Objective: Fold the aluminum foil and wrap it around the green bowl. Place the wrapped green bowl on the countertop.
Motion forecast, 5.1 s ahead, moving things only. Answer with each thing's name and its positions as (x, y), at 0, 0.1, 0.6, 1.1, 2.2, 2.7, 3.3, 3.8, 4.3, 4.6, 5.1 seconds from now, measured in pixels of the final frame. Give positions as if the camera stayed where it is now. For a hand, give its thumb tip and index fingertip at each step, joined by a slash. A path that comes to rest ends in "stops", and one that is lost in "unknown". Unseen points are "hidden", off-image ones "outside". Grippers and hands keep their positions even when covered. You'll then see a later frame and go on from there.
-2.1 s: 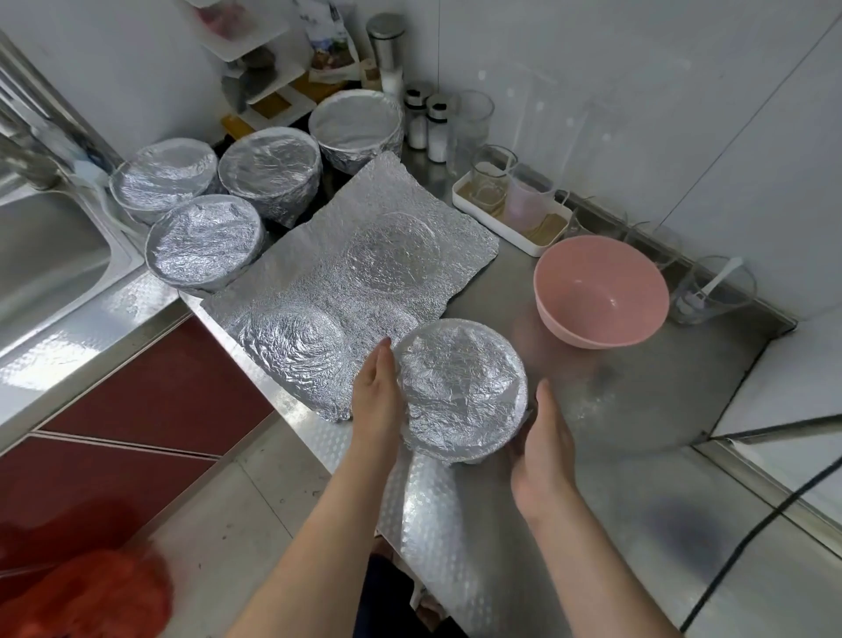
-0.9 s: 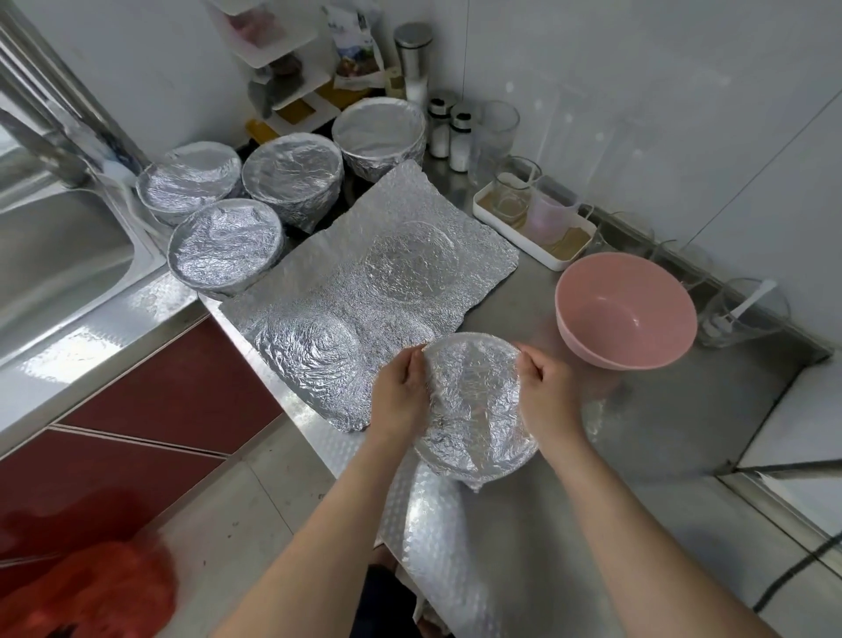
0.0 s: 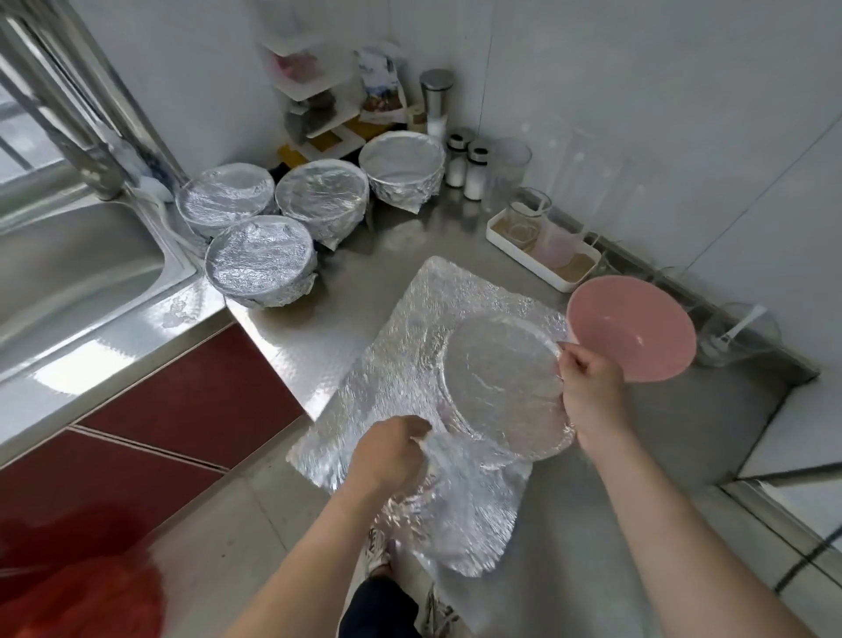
foil-wrapped green bowl: (507, 388) (490, 392) (462, 386) (437, 314) (415, 230) (411, 224) (404, 226) (403, 219) stops
aluminum foil sheet: (424, 405) (425, 423) (461, 438) (461, 438) (461, 438) (461, 438) (461, 438) (461, 438) (464, 444) (436, 398) (420, 381)
left hand: (406, 447)/(429, 424) (403, 435)/(422, 421) (405, 362)/(398, 346) (373, 301)/(374, 289) (368, 226)/(361, 227) (365, 227)/(356, 231) (352, 225)/(364, 238) (375, 255)/(375, 267) (398, 342)/(391, 350) (344, 317)/(343, 321) (315, 333)/(322, 331)
right hand: (566, 354)/(545, 357) (549, 349)/(531, 340) (522, 352)/(520, 339) (495, 276)/(493, 274) (453, 227)/(445, 230) (448, 220)/(468, 222) (452, 208)/(443, 214) (482, 219)/(472, 233) (465, 291)/(465, 299) (463, 267)/(460, 208) (497, 390)/(499, 335)

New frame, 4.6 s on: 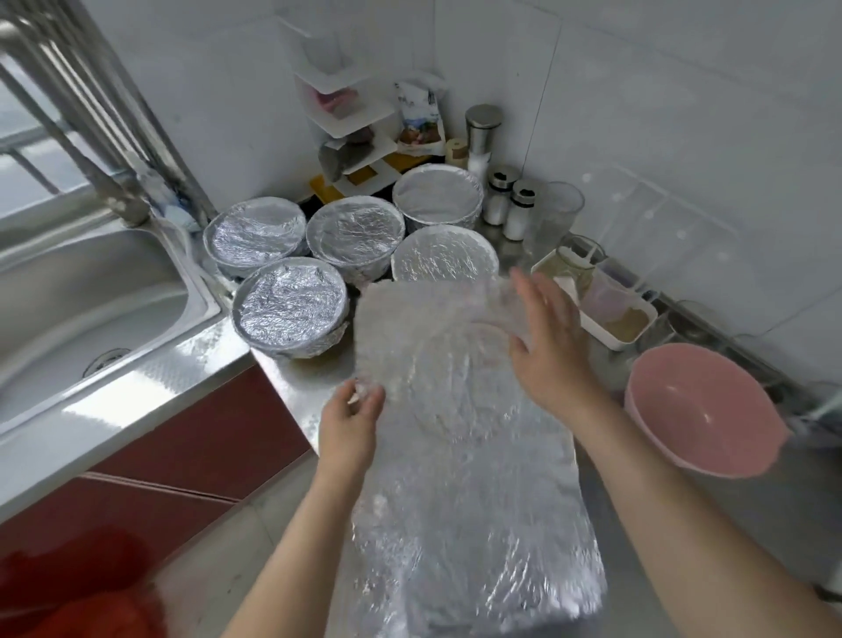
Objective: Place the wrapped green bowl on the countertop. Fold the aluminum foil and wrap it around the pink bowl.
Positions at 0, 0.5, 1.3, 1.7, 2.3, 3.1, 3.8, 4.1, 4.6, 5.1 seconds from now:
aluminum foil sheet: (467, 454) (447, 429) (454, 434) (444, 406) (447, 414) stops
left hand: (382, 386)/(380, 389) (348, 399)/(356, 397) (351, 529)/(382, 508) (360, 518)/(383, 524) (369, 516)/(363, 537) (363, 518)/(359, 520) (450, 499)/(441, 453) (483, 497)/(461, 444) (477, 496)/(456, 443) (487, 500)/(459, 443)
right hand: (518, 337)/(518, 273) (546, 470)/(549, 406) (601, 487)/(540, 445) (590, 525)/(542, 506) (562, 495)/(581, 513) (560, 471)/(572, 479) (559, 476)/(573, 484) (563, 483)/(577, 488) (466, 559)/(471, 498) (553, 533)/(566, 483)

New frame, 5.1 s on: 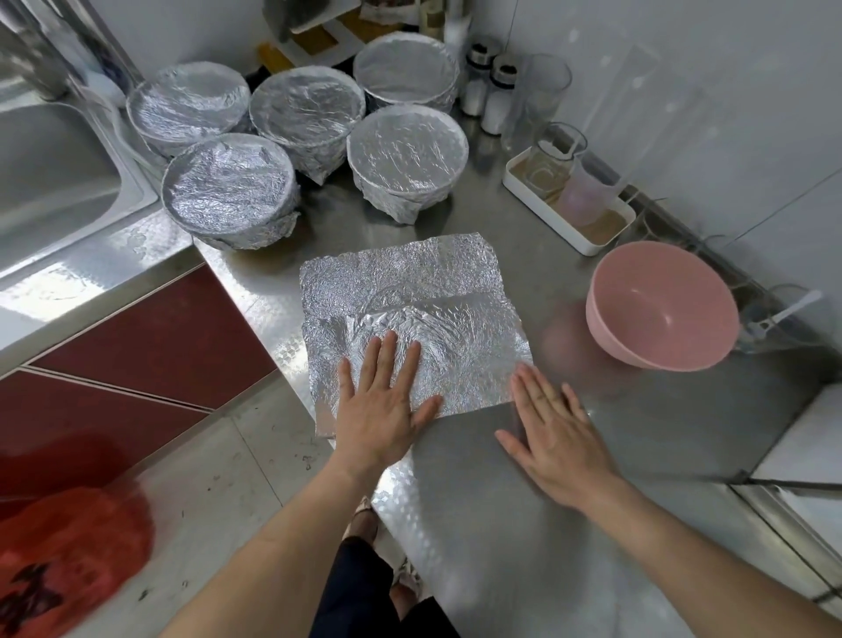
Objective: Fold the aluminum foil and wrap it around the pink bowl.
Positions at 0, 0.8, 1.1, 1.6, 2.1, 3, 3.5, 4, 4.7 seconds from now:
aluminum foil sheet: (410, 329) (416, 332) (420, 329) (417, 331) (415, 328) (361, 370) (316, 247) (244, 112) (484, 327)
pink bowl: (662, 306) (662, 306) (662, 306) (662, 306) (662, 306) (596, 304) (506, 302) (397, 327) (374, 343)
left hand: (437, 391)/(413, 337) (397, 414)/(330, 349) (362, 411)/(304, 373) (323, 422)/(307, 389) (415, 424)/(413, 377) (371, 471)/(391, 426) (240, 325)/(232, 348) (187, 215)/(228, 201) (354, 356)/(335, 312)
right hand: (500, 422)/(520, 380) (491, 428)/(516, 369) (458, 427)/(456, 368) (426, 443)/(442, 375) (416, 447)/(417, 384) (563, 354)/(560, 356) (528, 370)/(507, 367) (469, 334)/(457, 323) (533, 406)/(532, 388)

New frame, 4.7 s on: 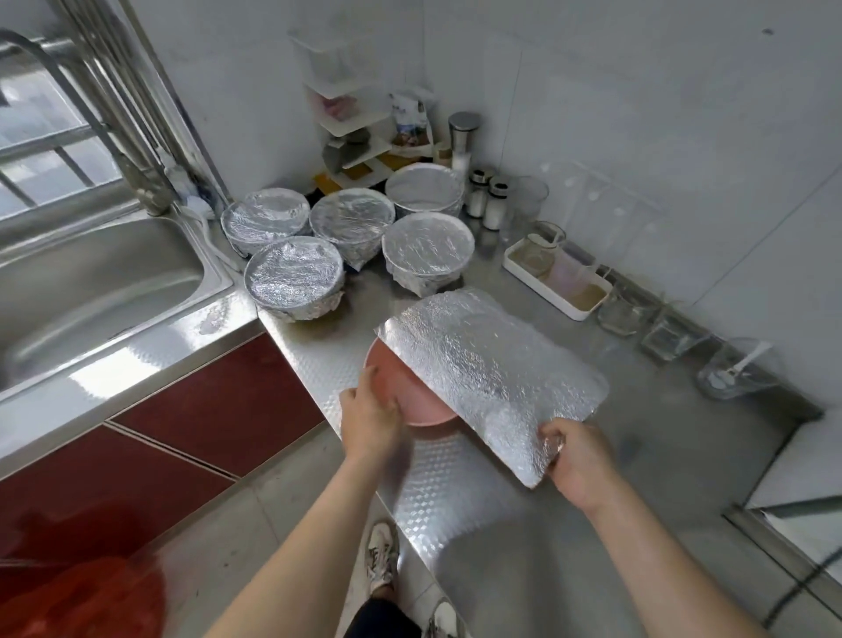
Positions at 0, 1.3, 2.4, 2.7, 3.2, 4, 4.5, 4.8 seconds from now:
aluminum foil sheet: (493, 372) (447, 410) (449, 413) (449, 409) (451, 406) (452, 397) (459, 391) (460, 394)
left hand: (391, 399)/(375, 365) (355, 430)/(347, 420) (450, 469)/(446, 458) (450, 467)/(449, 458) (446, 460)/(445, 448) (447, 459)/(437, 454) (474, 465)/(468, 447) (456, 463)/(460, 442)
right hand: (538, 437)/(536, 420) (536, 409)/(542, 401) (552, 430)/(554, 422) (550, 426)/(554, 416) (471, 457)/(468, 446) (469, 463)/(468, 466) (508, 466)/(497, 452) (468, 474)/(469, 470)

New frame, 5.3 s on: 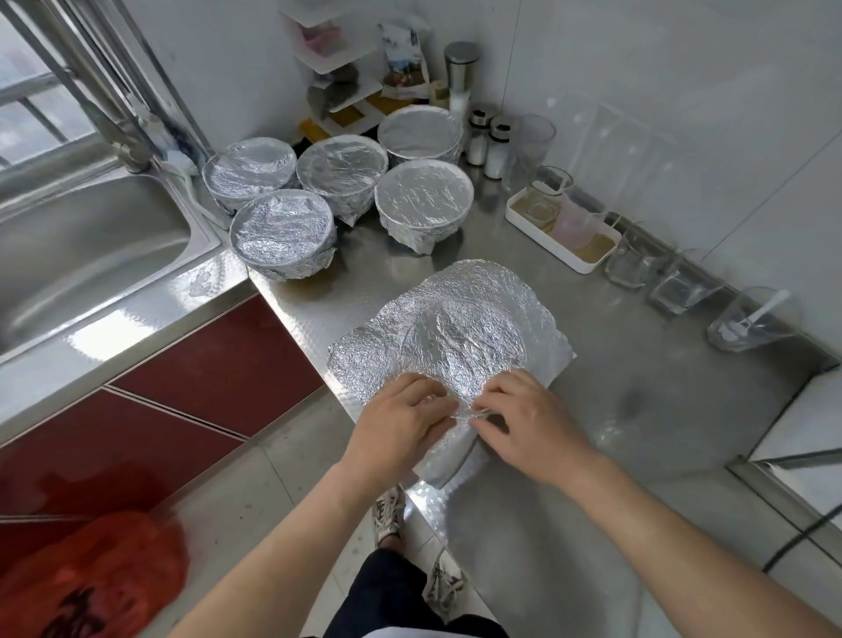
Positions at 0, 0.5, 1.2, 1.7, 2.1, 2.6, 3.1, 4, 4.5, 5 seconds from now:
aluminum foil sheet: (454, 349) (451, 352) (455, 357) (454, 359) (453, 356) (441, 359) (443, 359) (446, 365) (443, 368) (451, 377)
left hand: (454, 415)/(452, 401) (453, 418)/(450, 406) (456, 421)/(457, 404) (460, 419)/(458, 413) (449, 413)/(446, 401) (471, 411)/(468, 415) (463, 431)/(459, 425) (464, 433)/(461, 422) (471, 443)/(464, 443) (480, 438)/(472, 437)
right hand: (474, 418)/(477, 413) (471, 414)/(474, 423) (470, 419)/(471, 407) (489, 427)/(485, 429) (472, 432)/(476, 411) (498, 413)/(489, 401) (464, 425)/(470, 429) (463, 434)/(469, 427) (489, 431)/(490, 433) (480, 435)/(486, 428)

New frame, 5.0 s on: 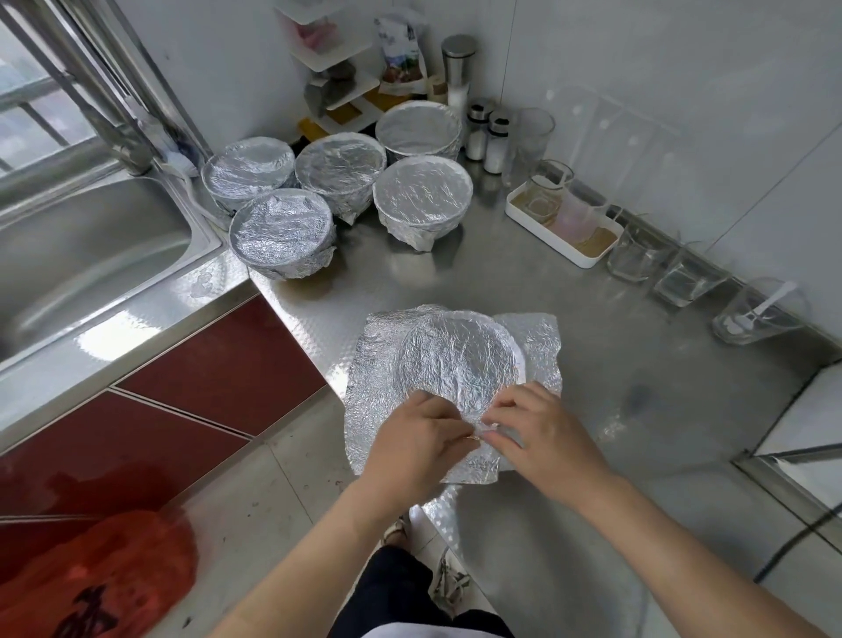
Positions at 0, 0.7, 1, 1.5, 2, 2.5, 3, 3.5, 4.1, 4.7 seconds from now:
aluminum foil sheet: (451, 375) (450, 374) (447, 374) (450, 375) (450, 351) (454, 351) (451, 329) (462, 329) stops
pink bowl: (459, 371) (460, 373) (456, 372) (460, 375) (459, 351) (462, 352) (463, 328) stops
left hand: (480, 435)/(473, 434) (485, 435)/(474, 447) (501, 425)/(497, 424) (477, 444)/(471, 446) (503, 415)/(494, 403) (478, 409)/(463, 419) (501, 381)/(488, 392) (475, 388)/(469, 388) (502, 381)/(488, 396) (490, 388)/(480, 392)
right hand: (481, 432)/(486, 426) (503, 432)/(504, 438) (507, 421)/(497, 413) (481, 443)/(489, 443) (510, 403)/(506, 394) (481, 416)/(486, 413) (509, 383)/(504, 382) (482, 397)/(488, 389) (514, 375)/(510, 377) (496, 391)/(498, 385)

